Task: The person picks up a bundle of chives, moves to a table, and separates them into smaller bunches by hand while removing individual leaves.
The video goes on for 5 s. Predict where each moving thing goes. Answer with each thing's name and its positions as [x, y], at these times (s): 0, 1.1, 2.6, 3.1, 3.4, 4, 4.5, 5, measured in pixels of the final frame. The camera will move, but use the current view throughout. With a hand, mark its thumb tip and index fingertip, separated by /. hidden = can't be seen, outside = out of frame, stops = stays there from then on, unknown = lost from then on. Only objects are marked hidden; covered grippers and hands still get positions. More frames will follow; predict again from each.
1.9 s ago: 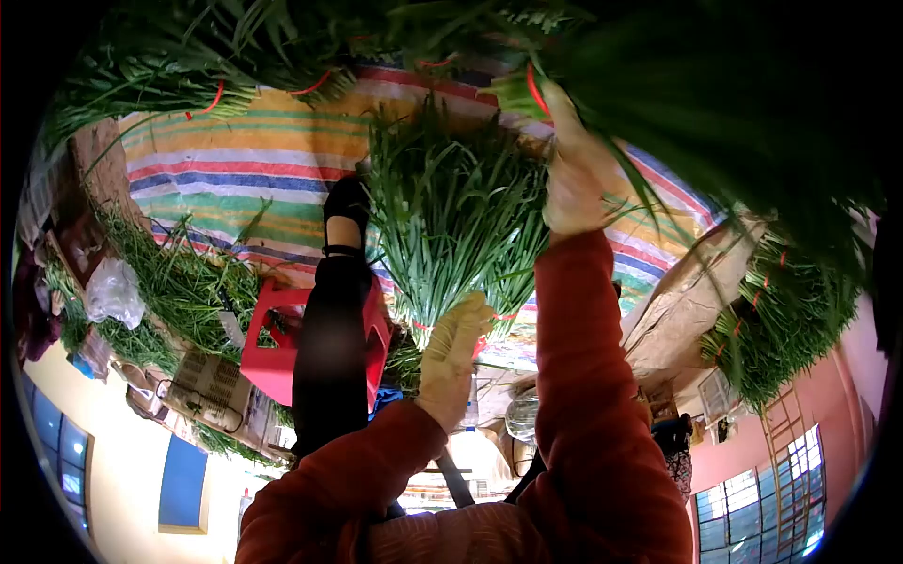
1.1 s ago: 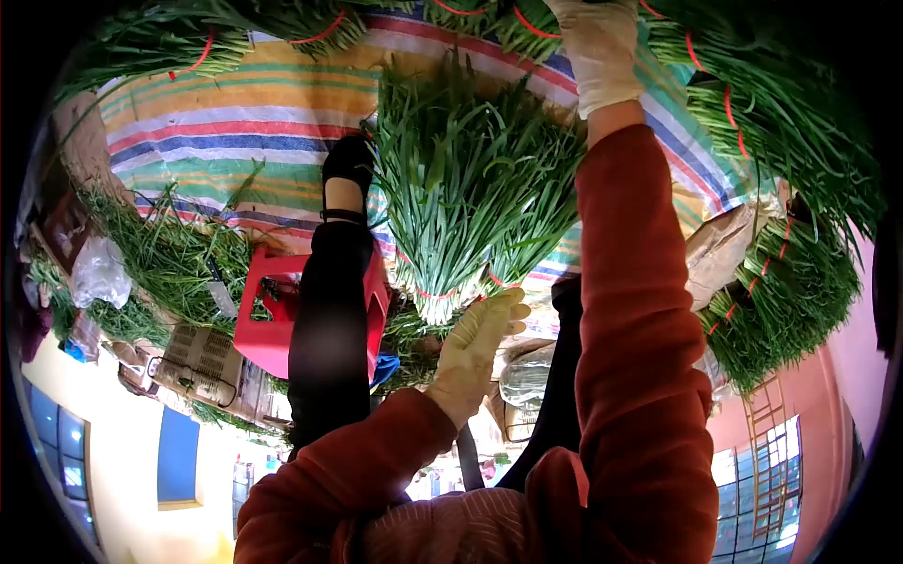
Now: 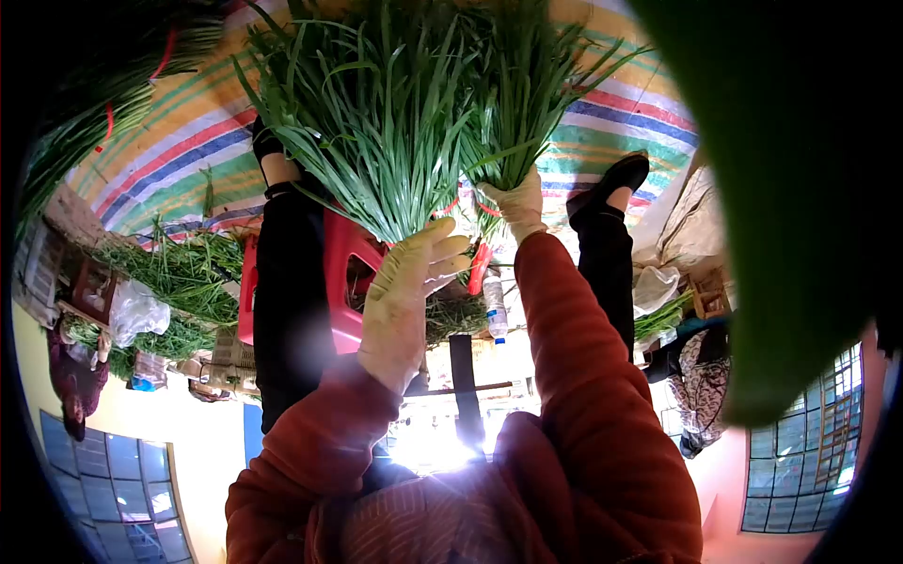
chive bundle with red tie: [519, 99] [780, 287] hidden hidden hidden outside stops
chive bundle with red tie: [384, 134] [384, 134] [375, 131] [426, 146] [564, 200] [850, 168] hidden hidden
left hand: [421, 243]/[451, 228] [523, 204]/[536, 133] [464, 292]/[476, 257] [331, 230]/[337, 206] [443, 252]/[461, 227] [496, 213]/[506, 159] [473, 237]/[506, 206] [466, 262]/[496, 253]
right hand: [480, 185]/[517, 151] [600, 367]/[625, 291] [375, 247]/[425, 190] [417, 274]/[425, 234] [485, 380]/[480, 329] [712, 76]/[726, 46] outside [443, 194]/[496, 144]

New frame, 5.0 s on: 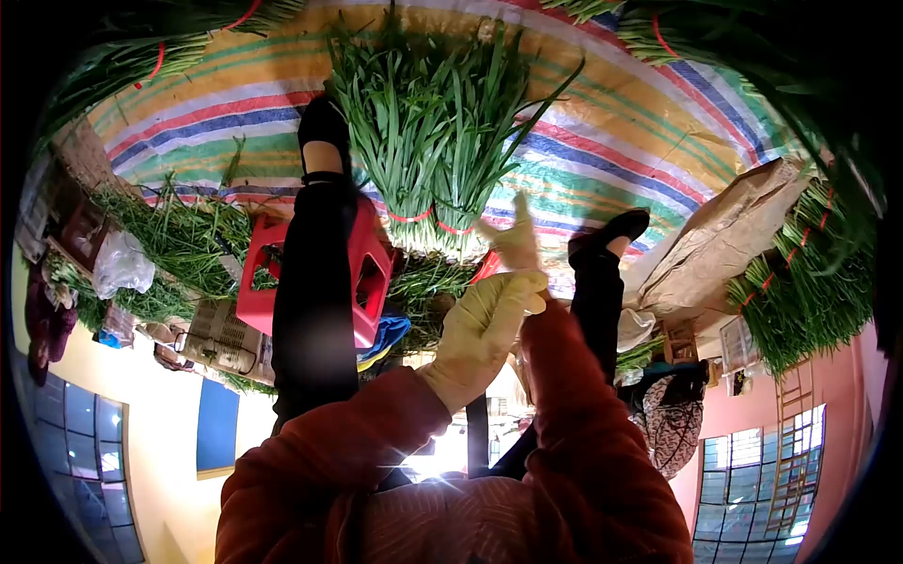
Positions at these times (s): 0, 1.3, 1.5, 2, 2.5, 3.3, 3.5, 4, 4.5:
chive bundle with red tie: [473, 141] [656, 236] [743, 335] [826, 193] [777, 83] [764, 89] [760, 90] [750, 95] [750, 95]
chive bundle with red tie: [391, 127] [391, 127] [391, 127] [391, 127] [391, 127] [408, 118] [436, 137] [631, 249] [776, 331]
left hand: [519, 289]/[538, 285] [576, 279]/[592, 258] [644, 336]/[657, 280] [606, 299]/[617, 259] [560, 292]/[576, 260] [423, 248]/[440, 218] [405, 232]/[400, 207] [534, 284]/[550, 268] [681, 287]/[633, 203]
right hand: [476, 218]/[529, 183] [567, 381]/[589, 288] [584, 343]/[603, 306] [789, 153]/[797, 141] [734, 60]/[746, 54] [395, 186]/[441, 157] [432, 220]/[439, 195] [525, 365]/[533, 305] [752, 336]/[746, 298]

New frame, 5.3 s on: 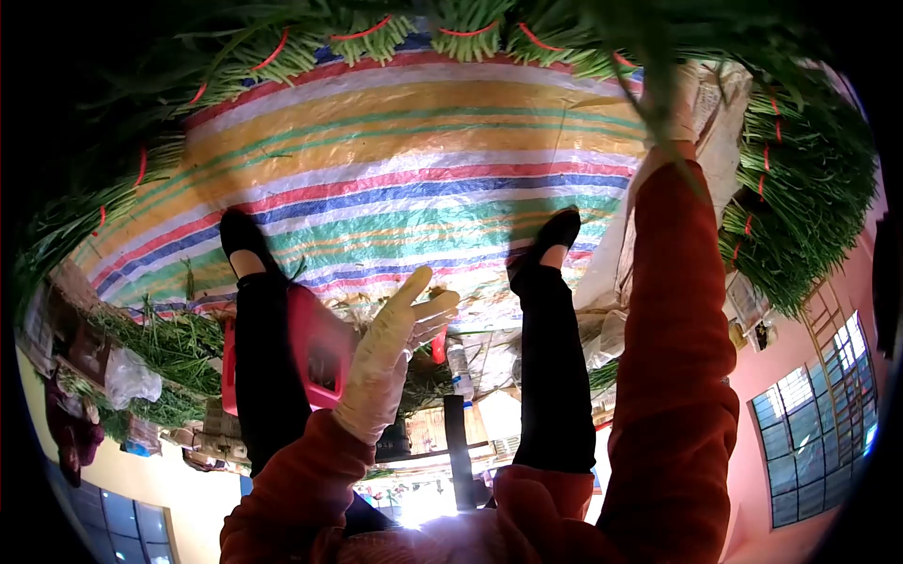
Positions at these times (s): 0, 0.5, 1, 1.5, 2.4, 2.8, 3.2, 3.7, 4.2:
chive bundle with red tie: [684, 49] outside hidden hidden hidden hidden hidden hidden hidden
left hand: [400, 315]/[427, 276] [376, 318]/[403, 274] [207, 479]/[246, 486] [229, 499]/[231, 480] [355, 510]/[364, 494] [405, 528]/[411, 509] [474, 492]/[475, 471] [483, 463]/[481, 441] [443, 520]/[440, 507]
right hand: [649, 35]/[646, 19] [612, 27]/[623, 15] [470, 468]/[468, 453] outside/[400, 562] unknown

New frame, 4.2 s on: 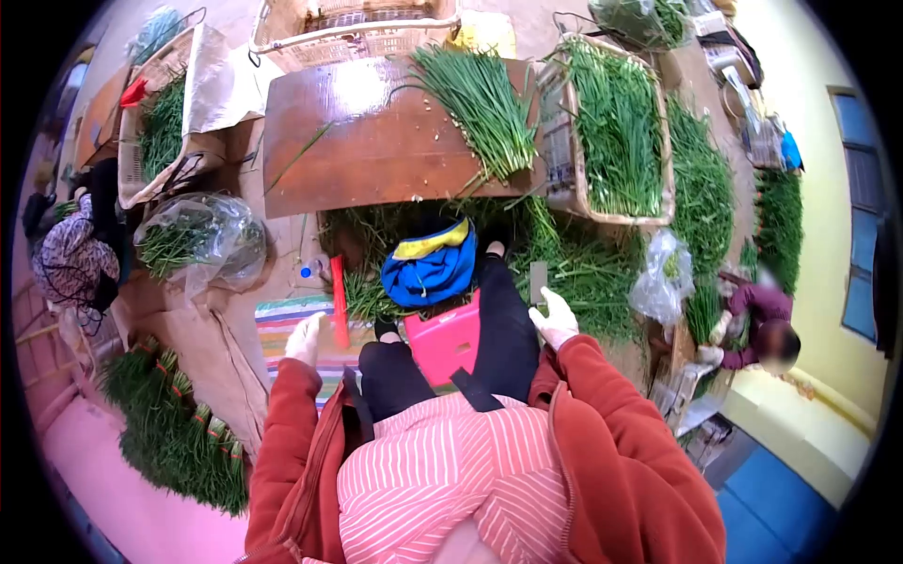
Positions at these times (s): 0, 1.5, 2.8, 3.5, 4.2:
loose bunch of chives: [480, 107] [480, 107] [474, 107] [524, 172] [447, 132]
left hand: [316, 319]/[322, 316] [452, 225]/[457, 233] [479, 153]/[490, 162] [525, 204]/[529, 209] [462, 160]/[467, 171]
right hand: [531, 309]/[545, 286] [550, 165]/[555, 157] [487, 157]/[486, 138] [526, 213]/[526, 203] [465, 169]/[463, 157]

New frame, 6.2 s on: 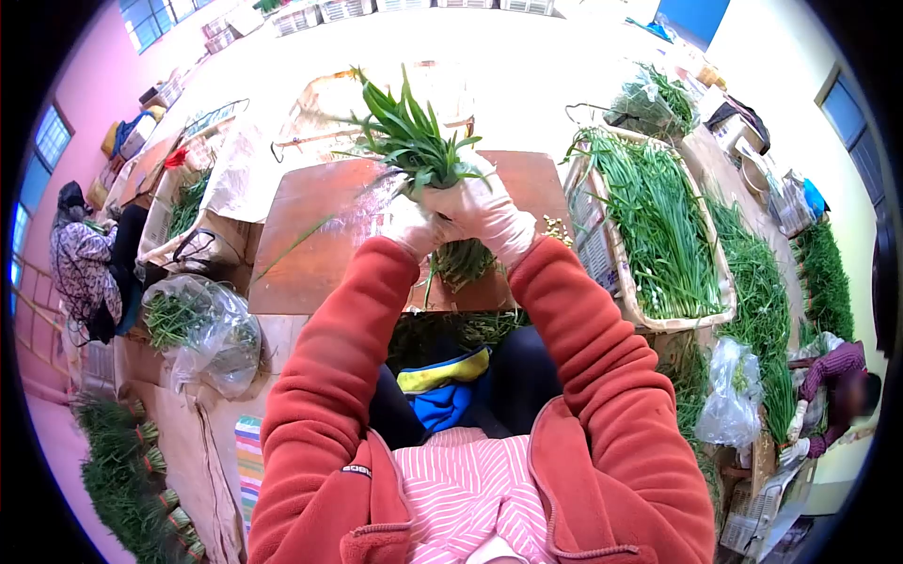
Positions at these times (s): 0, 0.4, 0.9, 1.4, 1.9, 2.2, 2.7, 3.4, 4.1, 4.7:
loose bunch of chives: [430, 176] [383, 246] [367, 249] [323, 274] [331, 264] [326, 274] [314, 297] [364, 287] [494, 318] [505, 311]
left hand: [473, 222]/[463, 180] [432, 244]/[422, 208] [313, 234]/[326, 214] [254, 271]/[265, 252] [262, 267]/[272, 248] [262, 272]/[273, 256] [262, 286]/[270, 268] [283, 276]/[295, 259] [423, 261]/[449, 263] [450, 252]/[472, 255]
right hand: [414, 191]/[422, 172] [353, 258]/[366, 186] [414, 311]/[417, 262] [521, 284]/[528, 264] [553, 265]/[562, 244] [556, 281]/[575, 264] [374, 312]/[400, 287] [598, 335]/[603, 342] [573, 316]/[572, 308] [575, 315]/[571, 312]

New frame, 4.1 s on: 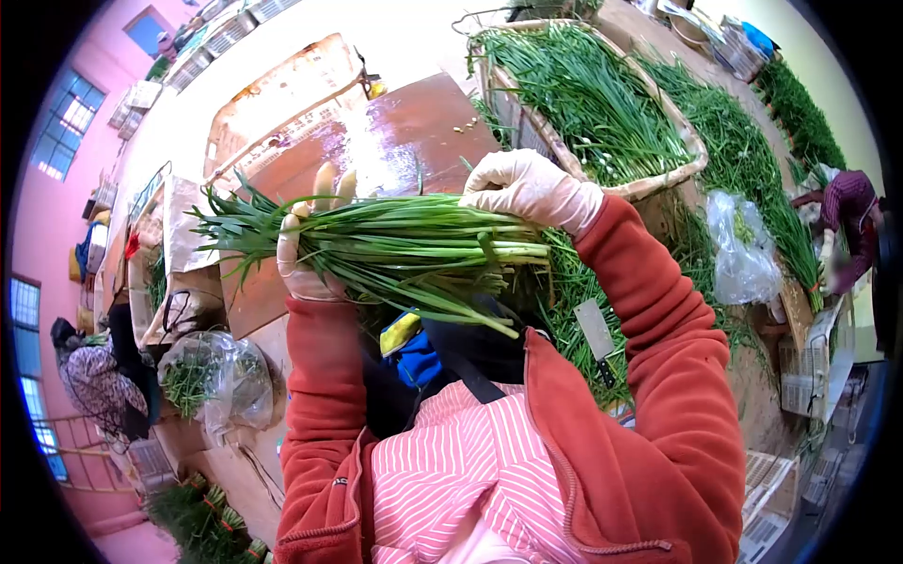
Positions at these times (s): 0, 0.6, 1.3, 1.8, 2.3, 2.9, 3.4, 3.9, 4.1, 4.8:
loose bunch of chives: [381, 243] [397, 231] [378, 208] [377, 213] [362, 193] [356, 170] [358, 172] [355, 184] [348, 189] [359, 197]
left hand: [290, 220]/[308, 210] [314, 201]/[333, 192] [284, 198]/[295, 180] [274, 209]/[286, 184] [268, 198]/[281, 178] [258, 184]/[279, 165] [264, 178]/[285, 159] [259, 196]/[281, 178] [249, 206]/[269, 184] [265, 202]/[287, 181]
right hand: [472, 207]/[472, 199] [487, 207]/[485, 205] [564, 187]/[567, 190] [479, 194]/[476, 158] [508, 235]/[503, 200] [487, 219]/[491, 170] [521, 207]/[521, 199] [436, 238]/[412, 224] [454, 227]/[438, 216] [530, 166]/[515, 161]

